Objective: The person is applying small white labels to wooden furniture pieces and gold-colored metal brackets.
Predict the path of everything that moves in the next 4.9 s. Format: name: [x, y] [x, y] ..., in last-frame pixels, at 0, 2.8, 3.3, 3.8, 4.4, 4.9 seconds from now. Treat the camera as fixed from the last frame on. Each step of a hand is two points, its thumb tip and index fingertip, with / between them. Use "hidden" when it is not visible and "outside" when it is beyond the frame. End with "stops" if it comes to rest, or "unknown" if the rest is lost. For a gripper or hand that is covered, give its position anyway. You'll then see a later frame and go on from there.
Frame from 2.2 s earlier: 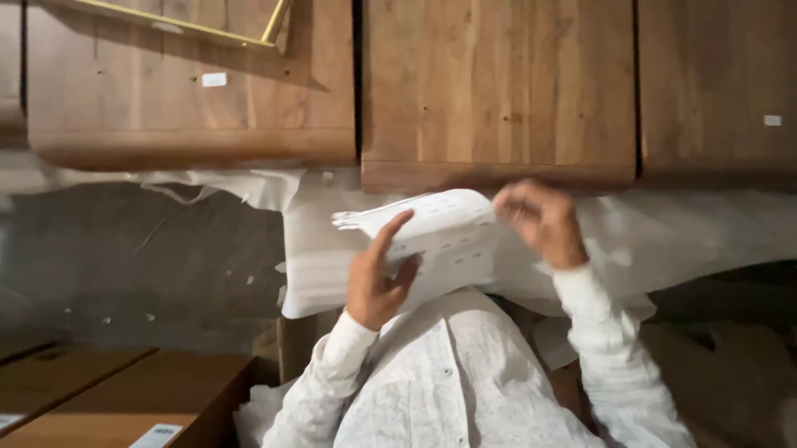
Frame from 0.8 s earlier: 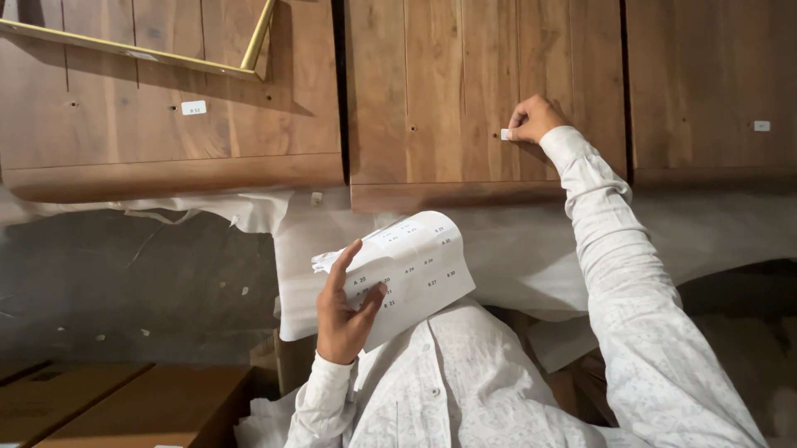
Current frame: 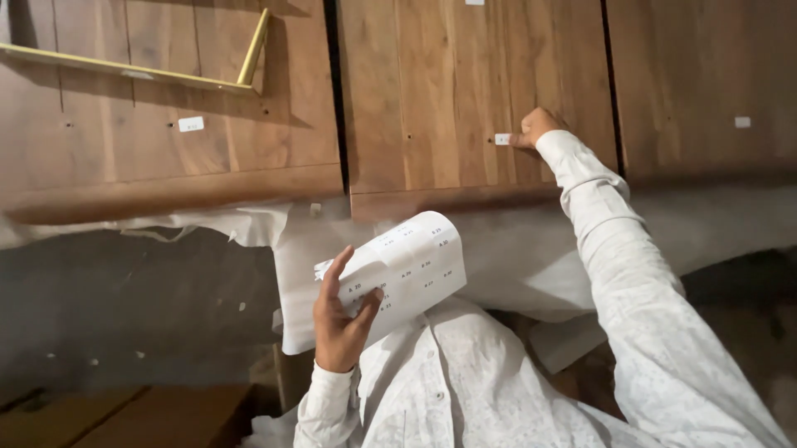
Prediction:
white label sheets: [401, 274] hidden hidden [315, 256] [390, 237] [426, 240]
gold two-legged metal bracket: hidden outside outside [450, 39] [502, 40] [492, 53]
gold two-legged metal bracket: hidden outside outside [444, 59] [489, 58] [481, 75]
small white label: [503, 139] hidden [510, 165] stops
right hand: [508, 142]/[538, 137] outside [465, 65]/[469, 70] [507, 118]/[509, 116] [537, 128]/[575, 94] [529, 227]/[528, 220]

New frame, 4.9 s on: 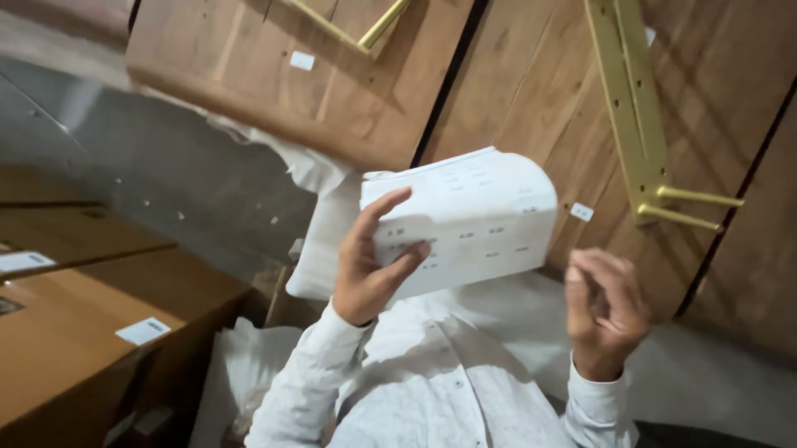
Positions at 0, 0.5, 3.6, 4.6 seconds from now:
white label sheets: [461, 221] [422, 272] hidden hidden
left hand: [421, 249]/[403, 193] [413, 284]/[396, 214] unknown
right hand: [586, 267]/[590, 257] [434, 277]/[432, 258] outside outside

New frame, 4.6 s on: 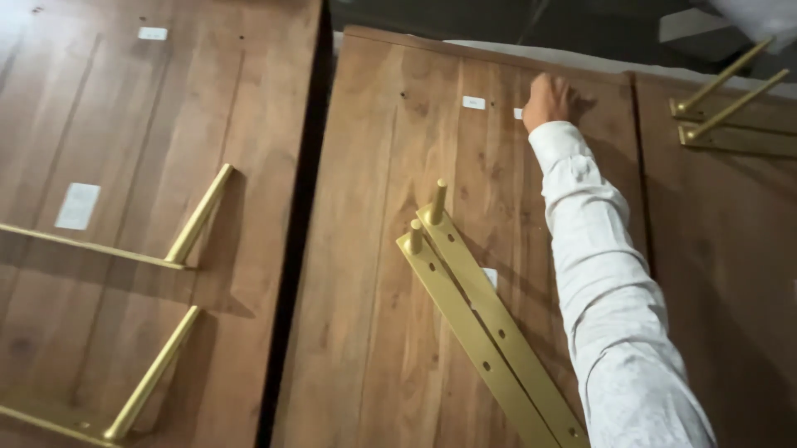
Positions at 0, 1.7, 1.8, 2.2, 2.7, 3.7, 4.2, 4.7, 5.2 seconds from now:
gold two-legged metal bracket: [502, 333] [502, 333] [502, 333] [502, 333] [502, 333] [502, 333] [502, 333] [497, 364] [445, 314]
small white label: [519, 113] [545, 129] [545, 129] [545, 129] hidden hidden hidden hidden hidden
small white label: [473, 102] [491, 113] [501, 103] [584, 149] outside hidden hidden hidden hidden
right hand: [535, 91]/[536, 87] [502, 106]/[499, 107] [512, 107]/[511, 101] [575, 152]/[576, 131] outside outside outside [552, 426]/[555, 398] [537, 315]/[543, 311]

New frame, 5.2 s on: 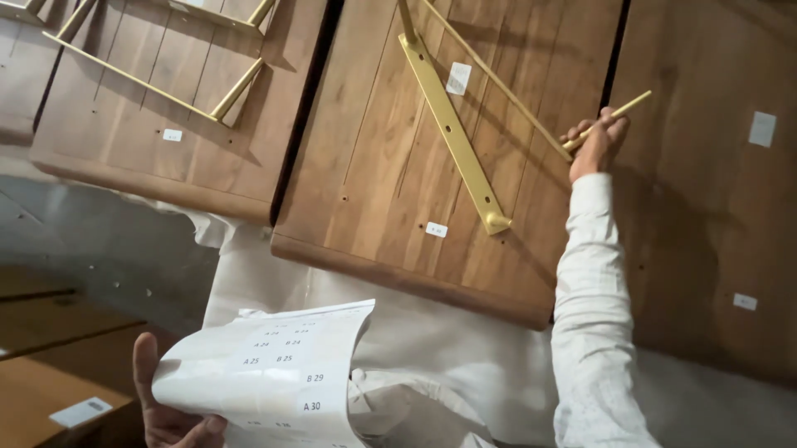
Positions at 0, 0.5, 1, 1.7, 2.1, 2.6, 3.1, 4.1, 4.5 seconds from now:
white label sheets: [268, 371] [272, 369] [285, 370] [233, 424] [242, 445] [288, 411] [315, 426] [321, 393] [323, 391]
gold two-legged metal bracket: [498, 81] [482, 63] [476, 281] stops
gold two-legged metal bracket: [448, 133] [448, 133] [448, 133] [436, 190] [466, 182] [488, 174] [469, 214] stops
small white label: hidden hidden hidden hidden [485, 180] [511, 170] [497, 204] stops
small white label: hidden [458, 49] [490, 68] stops
left hand: [223, 417]/[146, 337] [226, 415]/[137, 348] [239, 415]/[157, 332] outside/[117, 366] outside/[116, 382] [264, 444]/[187, 386] [294, 430]/[281, 398] [284, 408]/[272, 374] [287, 406]/[277, 371]
right hand: [597, 116]/[604, 113] [571, 80]/[583, 80] [534, 196]/[525, 173] [533, 231]/[529, 255] [572, 187]/[576, 193] [594, 183]/[612, 181] [556, 259]/[551, 245] [513, 228]/[520, 205] [512, 223]/[509, 207]

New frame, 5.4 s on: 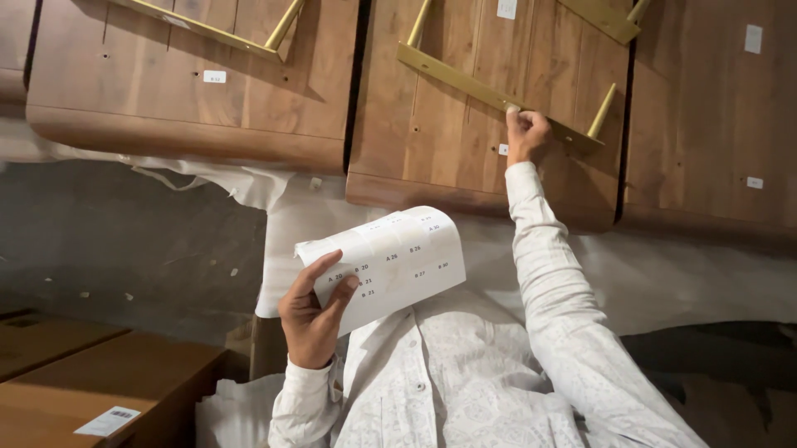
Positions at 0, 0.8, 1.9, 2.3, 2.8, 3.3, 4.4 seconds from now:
white label sheets: [386, 265] [383, 267] [456, 258] [452, 262] [461, 284] [440, 290] [417, 268]
left hand: [356, 283]/[340, 253] [353, 283]/[338, 256] [423, 268]/[418, 240] [420, 269]/[416, 240] [440, 296]/[435, 247] [425, 305]/[421, 251] [399, 281]/[374, 230]
right hand: [513, 110]/[518, 118] [518, 103]/[521, 110] [535, 344]/[532, 346] [524, 347]/[522, 347] [494, 299]/[493, 283] [427, 293]/[425, 284] [565, 117]/[572, 118]

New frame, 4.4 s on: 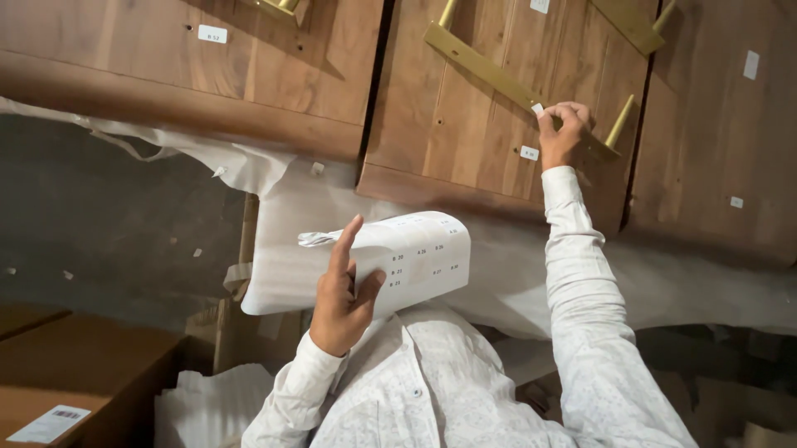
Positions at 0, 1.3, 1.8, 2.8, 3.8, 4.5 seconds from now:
white label sheets: [398, 261] [395, 259] [394, 256] [401, 257] [407, 240] [409, 236]
gold two-legged metal bracket: [625, 21] [625, 21] [625, 21] [625, 21] outside outside
small white label: [538, 111] [537, 107] [544, 108] [517, 90] stops
left hand: [378, 274]/[355, 218] [377, 274]/[350, 217] [376, 273]/[347, 217] [378, 274]/[352, 219] [378, 257]/[343, 218] [379, 248]/[349, 210]
right hand: [541, 114]/[547, 116] [545, 107]/[548, 113] [529, 106]/[553, 107] [548, 120]/[548, 102] outside outside

